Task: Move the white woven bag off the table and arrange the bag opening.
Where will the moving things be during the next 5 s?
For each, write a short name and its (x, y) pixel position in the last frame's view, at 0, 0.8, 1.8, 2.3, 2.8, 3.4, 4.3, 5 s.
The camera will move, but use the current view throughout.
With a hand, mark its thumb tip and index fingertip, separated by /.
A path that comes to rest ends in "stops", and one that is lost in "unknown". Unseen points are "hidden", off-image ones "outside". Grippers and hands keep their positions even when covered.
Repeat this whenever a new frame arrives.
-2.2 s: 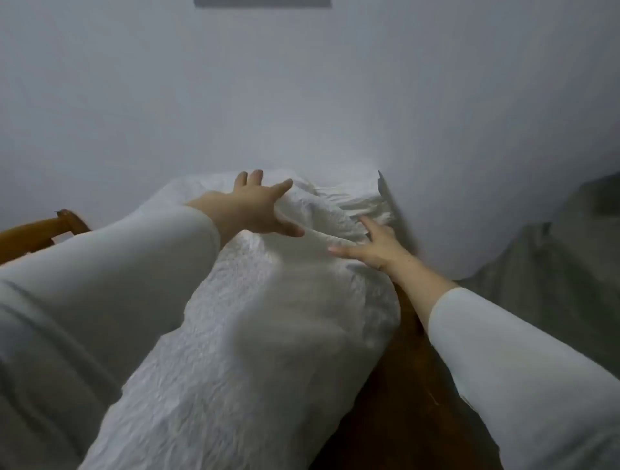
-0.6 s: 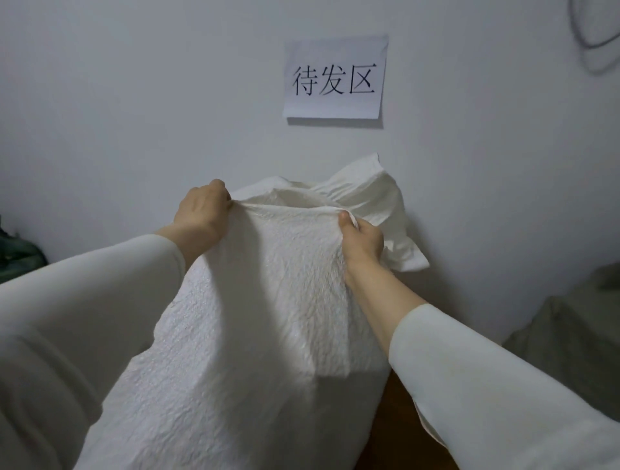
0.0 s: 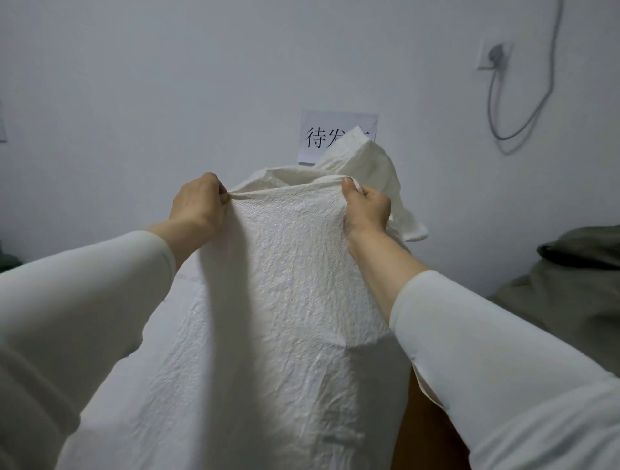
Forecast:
white woven bag: (276, 325) outside outside outside outside outside outside outside
left hand: (215, 191)/(217, 190) (157, 343)/(176, 333) outside outside (275, 465)/(168, 420) outside outside outside
right hand: (343, 178)/(342, 203) (446, 289)/(496, 368) outside outside outside outside outside outside

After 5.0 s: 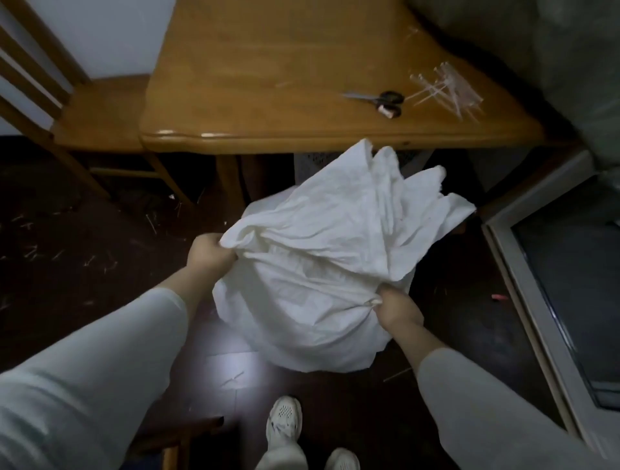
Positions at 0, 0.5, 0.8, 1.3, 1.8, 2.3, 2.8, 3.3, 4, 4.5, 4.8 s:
white woven bag: (325, 266) (332, 257) (327, 251) (340, 225) (341, 215) (316, 194) (310, 172) (289, 168) (294, 179) (299, 168) (295, 155)
left hand: (234, 252)/(234, 253) (240, 256)/(244, 247) (265, 276)/(253, 260) (349, 179)/(314, 141) (332, 165)/(318, 159) (313, 109)/(303, 102) (285, 134)/(278, 121) (264, 128)/(259, 113) (260, 116)/(238, 108) (267, 93)/(265, 81) (303, 120)/(304, 95)
right hand: (379, 296)/(376, 298) (383, 256)/(460, 202) (379, 186)/(372, 184) (362, 113)/(357, 111) (368, 188)/(418, 164) (375, 130)/(376, 128) (378, 128)/(398, 111) (264, 130)/(310, 38) (261, 40)/(276, 6) (333, 88)/(332, 95) (302, 54)/(302, 70)

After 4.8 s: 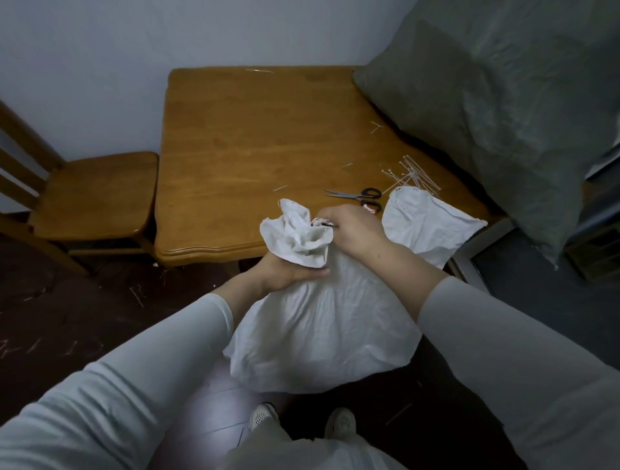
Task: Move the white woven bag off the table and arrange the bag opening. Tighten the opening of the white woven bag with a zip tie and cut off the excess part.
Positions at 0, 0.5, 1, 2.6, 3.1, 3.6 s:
white woven bag: (325, 300) (336, 293) (332, 290) (339, 306) (336, 292) (338, 298)
left hand: (327, 271)/(322, 245) (308, 248)/(308, 250) (352, 264)/(341, 237) unknown
right hand: (321, 224)/(321, 233) (384, 262)/(378, 237) (345, 230)/(351, 235) (310, 283)/(337, 232) (325, 259)/(333, 239) (346, 261)/(347, 258)

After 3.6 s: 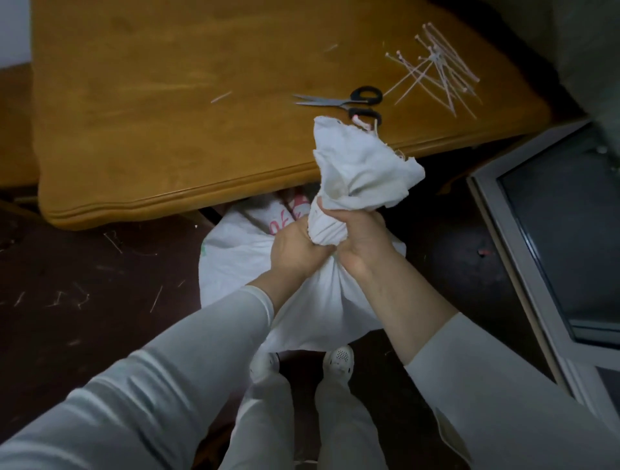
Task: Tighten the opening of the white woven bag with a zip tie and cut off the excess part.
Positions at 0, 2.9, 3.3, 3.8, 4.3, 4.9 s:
white woven bag: (310, 266) (318, 254) (316, 248) (319, 254) (316, 264) (324, 261)
left hand: (337, 235)/(325, 229) (346, 234)/(339, 230) (333, 199)/(325, 200) (349, 260)/(326, 204) (349, 257)/(329, 203) (330, 237)/(331, 199)
right hand: (319, 214)/(324, 206) (332, 224)/(319, 219) (310, 260)/(335, 219) (330, 236)/(337, 235) (334, 230)/(336, 231) (391, 158)/(384, 168)

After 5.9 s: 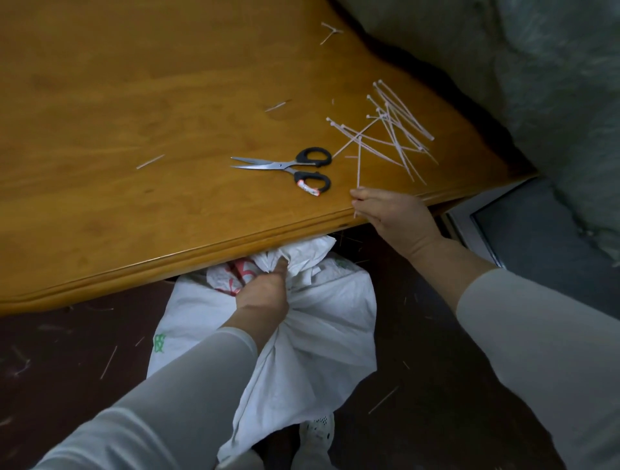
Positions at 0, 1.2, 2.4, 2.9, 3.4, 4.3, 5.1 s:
white woven bag: (276, 329) (268, 353) (270, 351) (276, 352) (273, 345) (269, 354) (272, 367)
white zip tie: (358, 172) (323, 317) hidden hidden hidden hidden (282, 337)
left hand: (276, 297)/(282, 253) (289, 325)/(272, 300) (295, 341)/(278, 318) (300, 349)/(295, 312) (290, 325)/(272, 320) (286, 328)/(276, 318) (279, 337)/(279, 337)
right hand: (362, 217)/(354, 207) (326, 323)/(318, 318) (294, 318)/(288, 317) unknown

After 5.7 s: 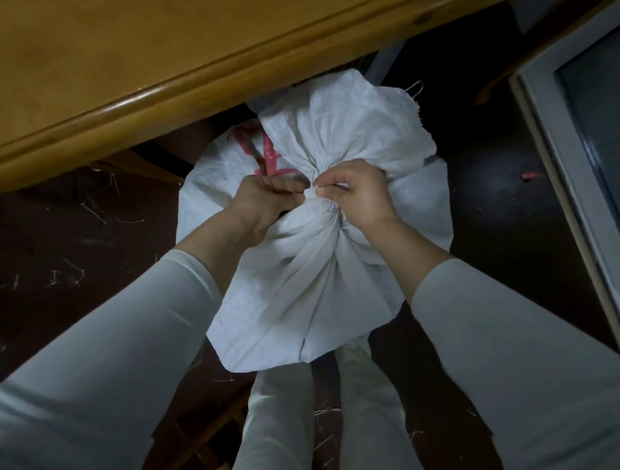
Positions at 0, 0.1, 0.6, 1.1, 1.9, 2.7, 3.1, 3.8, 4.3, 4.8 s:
white woven bag: (315, 223) (314, 225) (314, 212) (312, 226) (310, 238) (312, 230) (313, 231) (317, 233) (318, 230) (318, 228)
white zip tie: (314, 186) (312, 186) (309, 153) (326, 189) (331, 202) (339, 203) (341, 196) (337, 196) (338, 192) (339, 190)
left hand: (303, 198)/(303, 186) (303, 196)/(303, 191) (300, 148)/(305, 149) (322, 190)/(326, 183) (324, 208)/(330, 195) (329, 199)/(331, 202) (333, 199)/(339, 197) (328, 194)/(334, 194) (329, 190)/(335, 189) (331, 186)/(334, 184)
right hand: (322, 188)/(318, 181) (320, 189)/(317, 183) (329, 166)/(316, 163) (332, 188)/(325, 193) (336, 198)/(329, 196) (339, 190)/(338, 184) (340, 194)/(346, 183) (343, 198)/(341, 197) (344, 193)/(339, 193) (346, 190)/(343, 192)

